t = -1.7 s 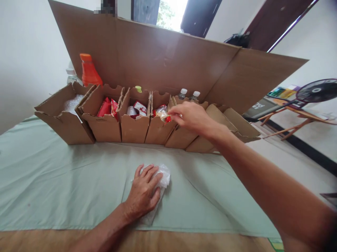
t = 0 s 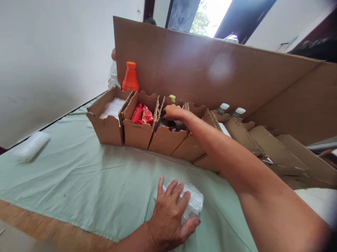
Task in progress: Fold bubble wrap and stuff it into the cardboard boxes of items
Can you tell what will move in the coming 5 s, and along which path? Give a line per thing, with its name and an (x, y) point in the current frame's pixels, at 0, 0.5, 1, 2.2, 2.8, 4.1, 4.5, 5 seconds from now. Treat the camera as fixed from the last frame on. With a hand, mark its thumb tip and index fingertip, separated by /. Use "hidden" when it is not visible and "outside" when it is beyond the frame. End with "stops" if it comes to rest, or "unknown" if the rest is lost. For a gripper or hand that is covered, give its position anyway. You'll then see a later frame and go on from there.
bundle of folded bubble wrap: (189, 202) (180, 224) (182, 219) (185, 213) (184, 219) (177, 221) (165, 229) (60, 150)
white bubble wrap sheet: (113, 109) (113, 109) (113, 109) (113, 109) (109, 85) hidden hidden hidden
left hand: (199, 220)/(192, 196) (183, 206)/(180, 183) (177, 194)/(175, 177) (186, 198)/(175, 190) (184, 196)/(175, 189) (160, 224)/(176, 210) (152, 233)/(167, 220) (56, 166)/(50, 147)

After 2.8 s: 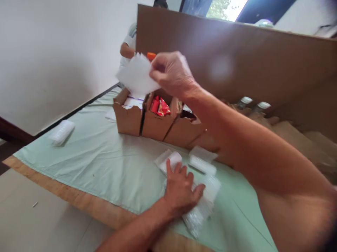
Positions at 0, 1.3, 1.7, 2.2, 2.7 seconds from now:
bundle of folded bubble wrap: (203, 204) (195, 206) (192, 208) (89, 137) (96, 136)
left hand: (204, 185)/(193, 178) (179, 207)/(195, 197) (179, 211)/(194, 201) (87, 151)/(82, 133) (95, 150)/(92, 135)
right hand: (154, 73)/(150, 76) (210, 208)/(198, 192) (210, 208)/(199, 197) (102, 131)/(88, 121) (110, 133)/(98, 126)

